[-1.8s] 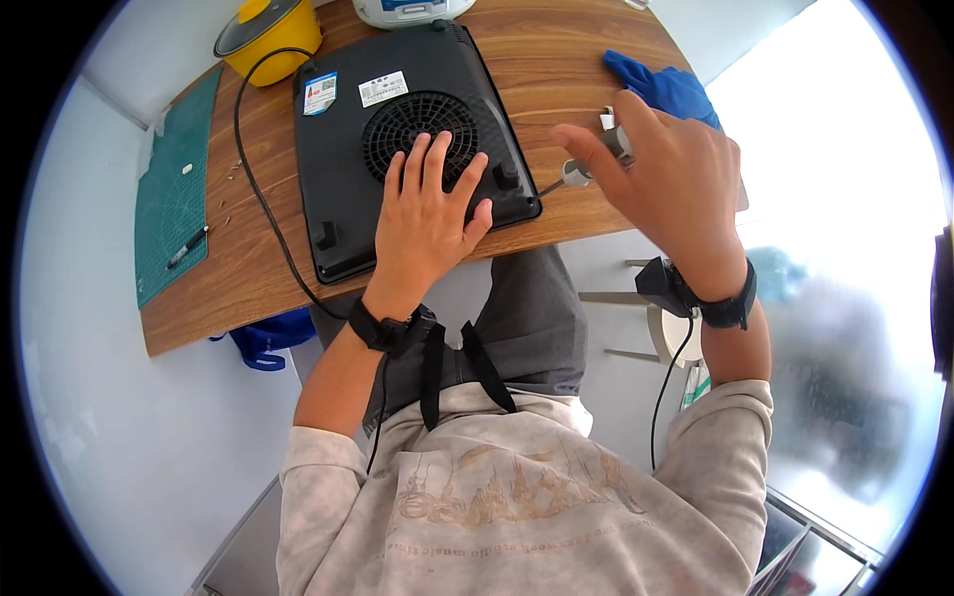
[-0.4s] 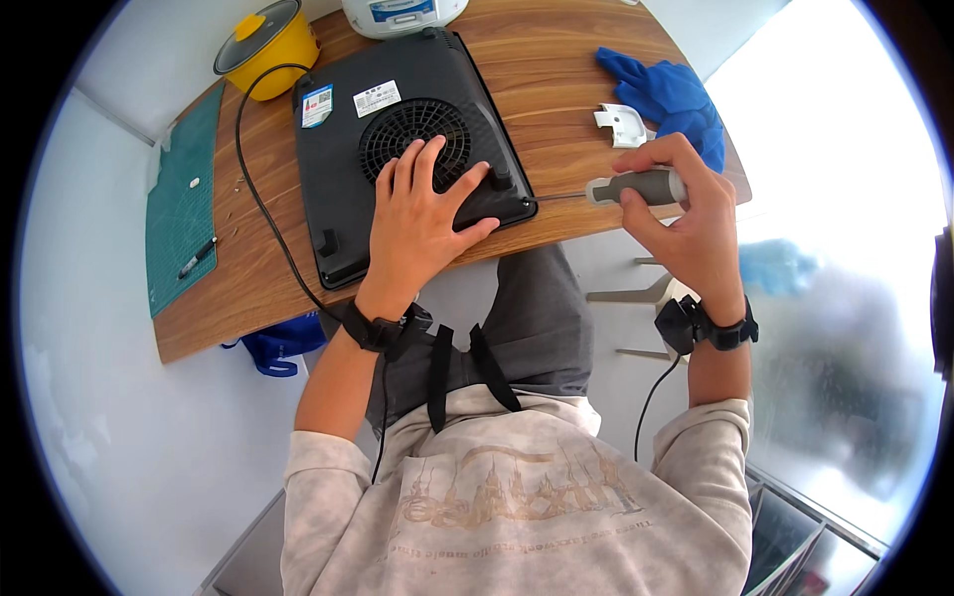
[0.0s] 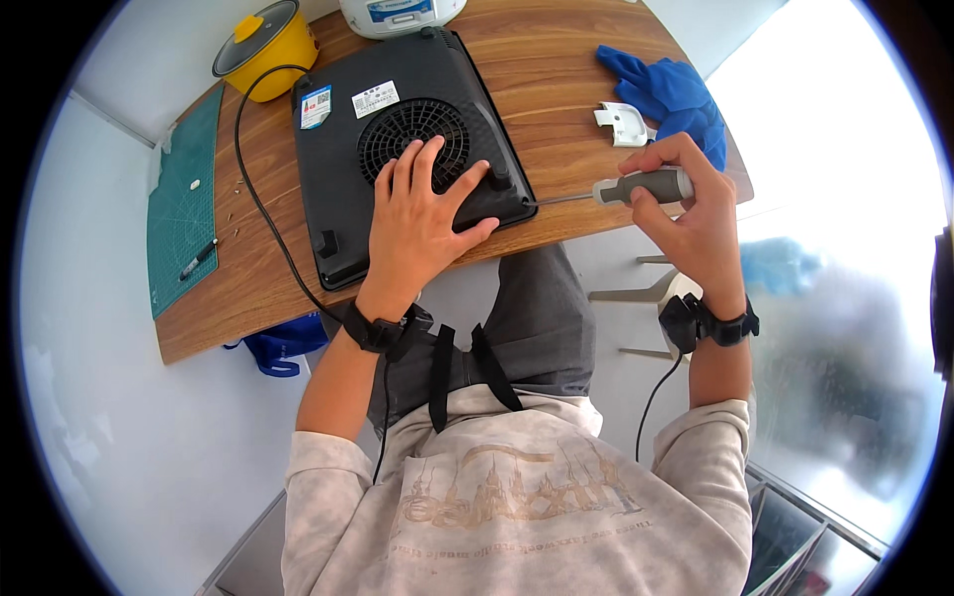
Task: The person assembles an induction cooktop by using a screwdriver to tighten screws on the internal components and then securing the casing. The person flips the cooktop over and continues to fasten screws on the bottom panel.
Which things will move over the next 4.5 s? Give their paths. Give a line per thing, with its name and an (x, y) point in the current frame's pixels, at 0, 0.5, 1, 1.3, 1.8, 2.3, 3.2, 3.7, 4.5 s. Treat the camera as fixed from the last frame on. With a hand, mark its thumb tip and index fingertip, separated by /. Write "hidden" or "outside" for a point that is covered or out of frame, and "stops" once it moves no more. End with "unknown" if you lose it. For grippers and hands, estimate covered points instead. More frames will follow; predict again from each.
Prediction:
grey and white screwdriver: (623, 189) (625, 187) (622, 183) (599, 173) (582, 164) (571, 179) (525, 162) (519, 144) (615, 216)
right hand: (635, 194)/(641, 169) (639, 196)/(646, 169) (635, 191)/(642, 164) (610, 179)/(611, 148) (601, 176)/(592, 150) (566, 203)/(584, 162) (523, 195)/(500, 142) (489, 161)/(525, 121) (620, 239)/(627, 197)

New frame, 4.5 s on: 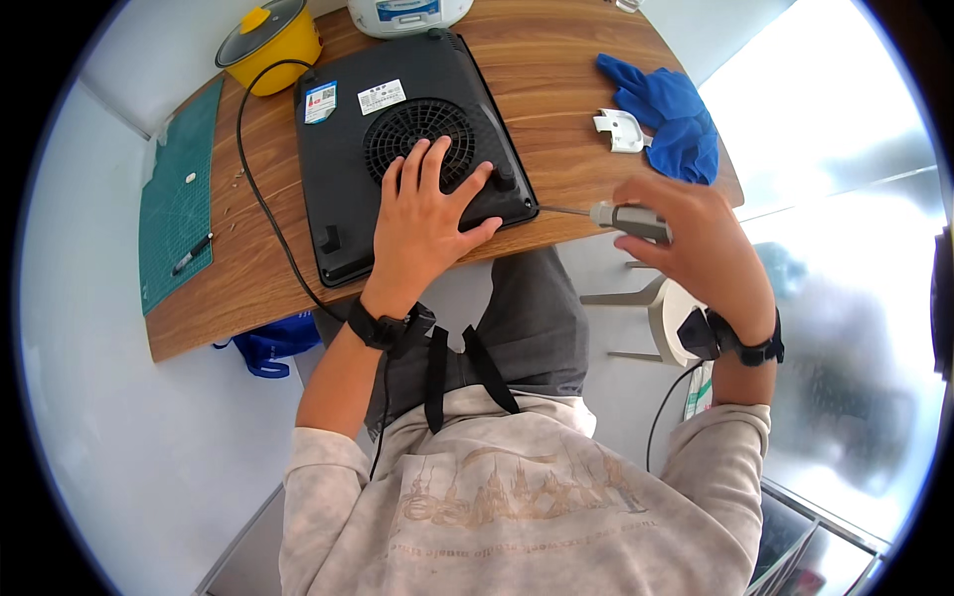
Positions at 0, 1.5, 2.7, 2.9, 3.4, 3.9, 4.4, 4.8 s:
grey and white screwdriver: (616, 216) (617, 178) (592, 252) (626, 227) (619, 182) (616, 178) (607, 194) (593, 180)
right hand: (620, 239)/(628, 199) (646, 186)/(626, 169) (609, 269)/(612, 257) (643, 243)/(639, 219) (649, 191)/(633, 176) (643, 185)/(625, 172) (634, 204)/(614, 175) (634, 192)/(614, 172)

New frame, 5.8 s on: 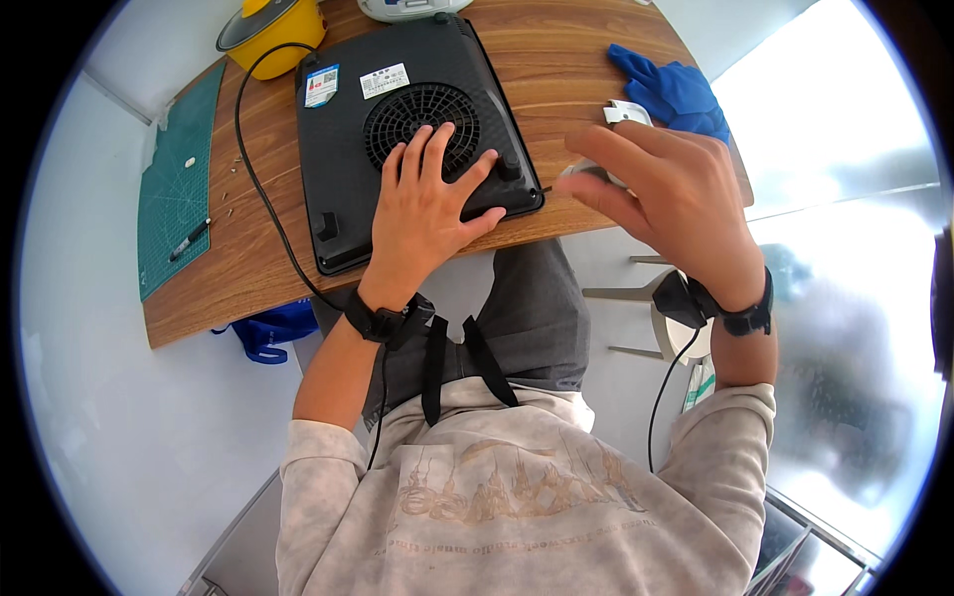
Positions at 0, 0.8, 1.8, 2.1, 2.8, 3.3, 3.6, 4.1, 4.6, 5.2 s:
grey and white screwdriver: (586, 173) (561, 140) (627, 183) (628, 172) (625, 166) (612, 133) (602, 129) (596, 145) (587, 149) (571, 144)
right hand: (569, 198)/(589, 153) (537, 161)/(573, 122) (652, 188)/(656, 165) (651, 179)/(656, 155) (650, 168)/(652, 146) (633, 130)/(620, 109) (611, 131)/(600, 104) (574, 153)/(592, 115) (586, 146)/(586, 124) (562, 153)/(583, 117)

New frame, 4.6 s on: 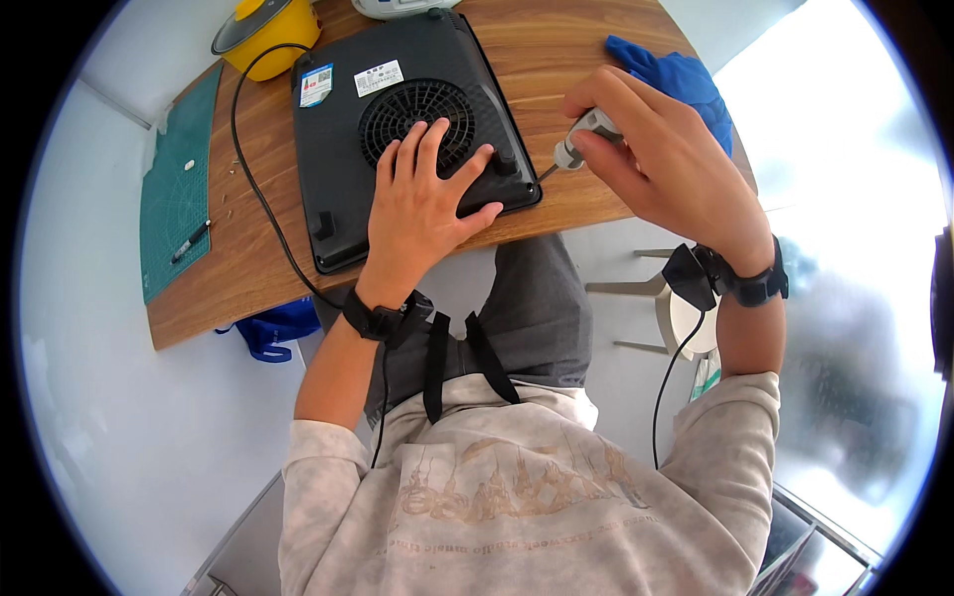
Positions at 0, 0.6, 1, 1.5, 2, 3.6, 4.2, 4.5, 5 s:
grey and white screwdriver: (580, 142) (564, 137) (567, 121) (606, 146) (600, 155) (582, 161) (569, 140) (574, 143) (632, 162)
right hand: (579, 139)/(578, 116) (555, 147)/(575, 109) (538, 140)/(574, 93) (593, 154)/(620, 115) (589, 165)/(613, 126) (576, 182)/(579, 135) (553, 156)/(560, 107) (541, 169)/(568, 113) (613, 146)/(650, 121)

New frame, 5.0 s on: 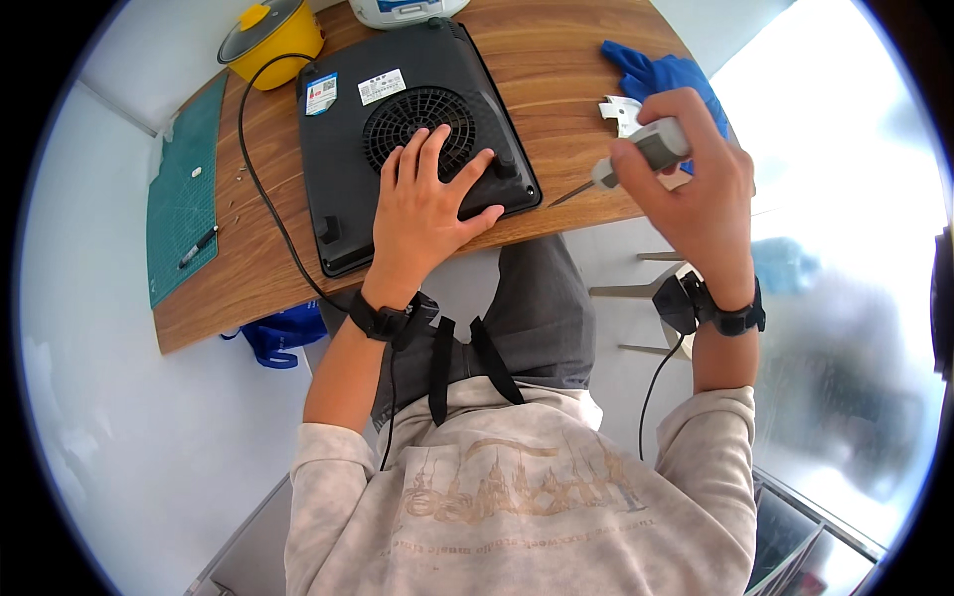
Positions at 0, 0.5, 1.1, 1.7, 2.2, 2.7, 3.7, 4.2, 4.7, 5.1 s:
grey and white screwdriver: (626, 161) (636, 188) (639, 202) (629, 219) (567, 237) (562, 254) (487, 302) (512, 288) (485, 287) (465, 280)
black induction cooktop: (410, 140) (410, 140) (410, 140) (410, 140) (411, 139) (438, 133) (455, 132) (468, 130) stops
left hand: (491, 203)/(487, 152) (493, 207)/(482, 156) (494, 208)/(482, 165) (438, 229)/(443, 199) (329, 282)/(321, 254) (386, 277)/(383, 255) (430, 267)/(449, 272) (467, 261)/(485, 269) stops
right hand: (607, 146)/(642, 121) (635, 170)/(659, 154) (640, 187)/(662, 173) (636, 203)/(654, 188) (584, 220)/(600, 196) (576, 242)/(593, 213) (503, 330)/(493, 320) (540, 311)/(521, 301) (527, 310)/(480, 300) (499, 308)/(458, 262)

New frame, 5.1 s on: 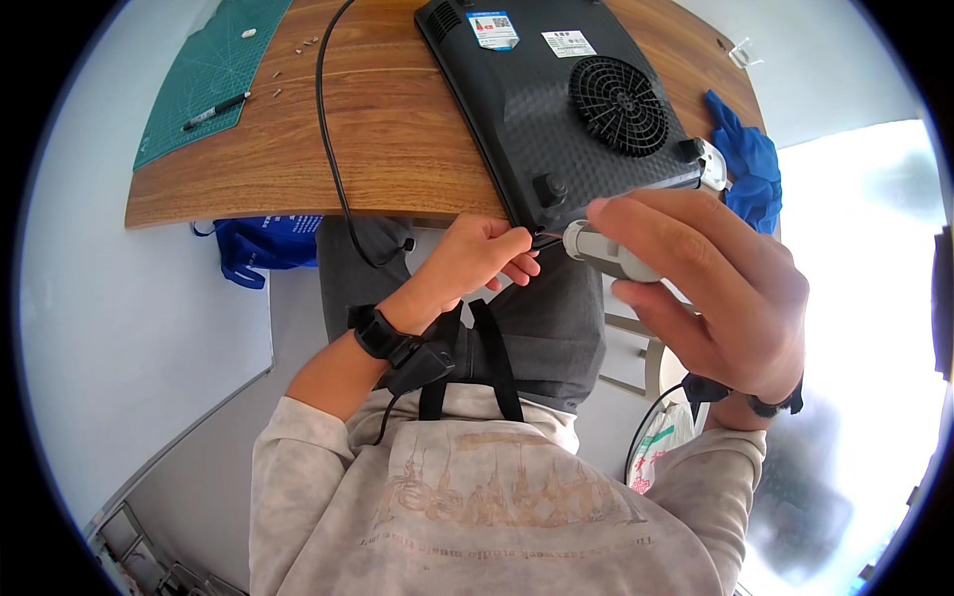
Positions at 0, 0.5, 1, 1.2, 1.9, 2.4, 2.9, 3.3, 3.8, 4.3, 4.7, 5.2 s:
grey and white screwdriver: (599, 247) (640, 222) (624, 205) (647, 178) (644, 166) (622, 174) (628, 178) (632, 187) (629, 198) (622, 222) (614, 231) (613, 214)
right hand: (616, 296)/(613, 222) (592, 225)/(663, 194) (624, 205)/(639, 155) (654, 162)/(675, 135) (651, 141)/(669, 123) (639, 166)/(645, 125) (668, 178)/(649, 135) (657, 195)/(667, 162) (670, 203)/(670, 179) (630, 262)/(652, 208) (599, 260)/(642, 214) (613, 229)/(655, 184)

